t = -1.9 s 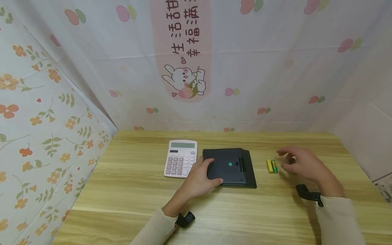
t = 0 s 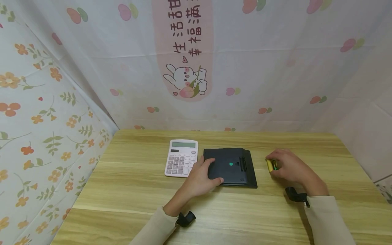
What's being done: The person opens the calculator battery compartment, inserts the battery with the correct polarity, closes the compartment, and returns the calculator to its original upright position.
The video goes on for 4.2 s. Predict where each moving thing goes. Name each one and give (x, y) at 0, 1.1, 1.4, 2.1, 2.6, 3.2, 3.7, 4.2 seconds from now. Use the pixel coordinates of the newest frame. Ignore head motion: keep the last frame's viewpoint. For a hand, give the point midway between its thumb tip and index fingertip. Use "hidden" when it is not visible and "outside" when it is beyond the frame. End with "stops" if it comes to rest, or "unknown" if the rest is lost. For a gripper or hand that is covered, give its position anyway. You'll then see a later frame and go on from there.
yellow battery: (269, 165) (269, 165) (269, 165) (268, 164) (261, 162) (252, 162) (246, 163) (242, 163)
right hand: (271, 169) (271, 168) (270, 168) (268, 167) (262, 164) (253, 164) (247, 165) (244, 166)

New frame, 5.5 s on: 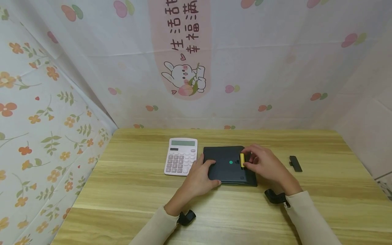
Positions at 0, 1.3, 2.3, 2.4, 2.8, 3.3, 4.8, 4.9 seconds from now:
right hand: (246, 160) (245, 169) stops

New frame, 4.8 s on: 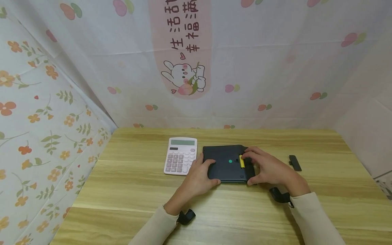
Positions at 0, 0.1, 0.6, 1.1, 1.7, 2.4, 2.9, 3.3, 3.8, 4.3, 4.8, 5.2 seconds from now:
right hand: (245, 171) (245, 171) (246, 170) (259, 162) (288, 156) (297, 161) (297, 164) stops

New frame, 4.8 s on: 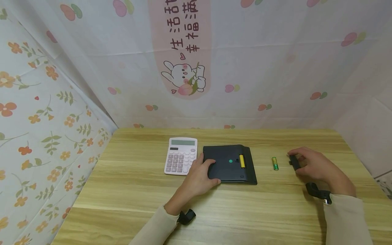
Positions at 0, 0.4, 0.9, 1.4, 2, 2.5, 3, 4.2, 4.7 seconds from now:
black battery cover: (295, 162) (295, 162) (294, 161) (293, 160) (289, 158) (283, 157) (273, 157) (256, 163) (252, 164)
right hand: (296, 165) (296, 164) (296, 163) (294, 162) (288, 159) (282, 159) (273, 160) (256, 166) (253, 167)

